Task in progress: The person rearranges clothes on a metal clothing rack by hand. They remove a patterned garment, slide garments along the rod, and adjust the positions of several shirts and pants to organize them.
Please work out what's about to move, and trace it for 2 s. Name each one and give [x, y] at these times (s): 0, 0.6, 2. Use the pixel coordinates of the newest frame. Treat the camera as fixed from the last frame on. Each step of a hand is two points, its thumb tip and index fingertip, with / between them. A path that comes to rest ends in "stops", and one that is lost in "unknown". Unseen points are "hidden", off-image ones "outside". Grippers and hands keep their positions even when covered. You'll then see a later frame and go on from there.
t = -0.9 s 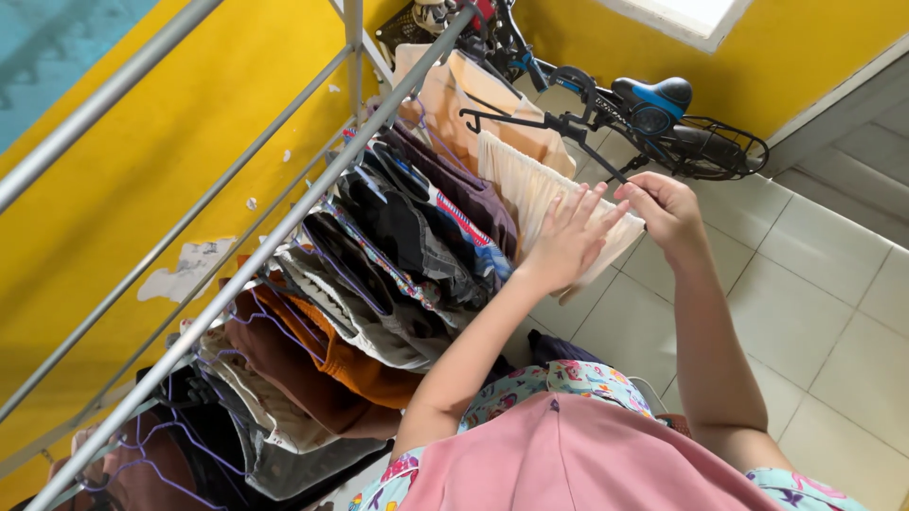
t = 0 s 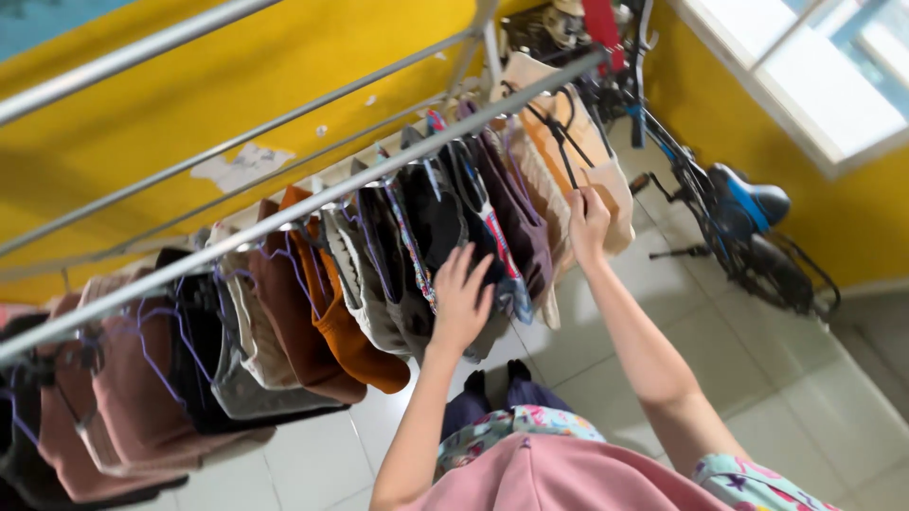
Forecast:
cream garment on black hanger: [554, 182] [525, 175] [525, 175]
left hand: [493, 285]/[493, 255] [358, 321]/[328, 301] [241, 391]/[199, 367]
right hand: [576, 191]/[570, 191] [487, 237]/[498, 213] [269, 391]/[272, 315]

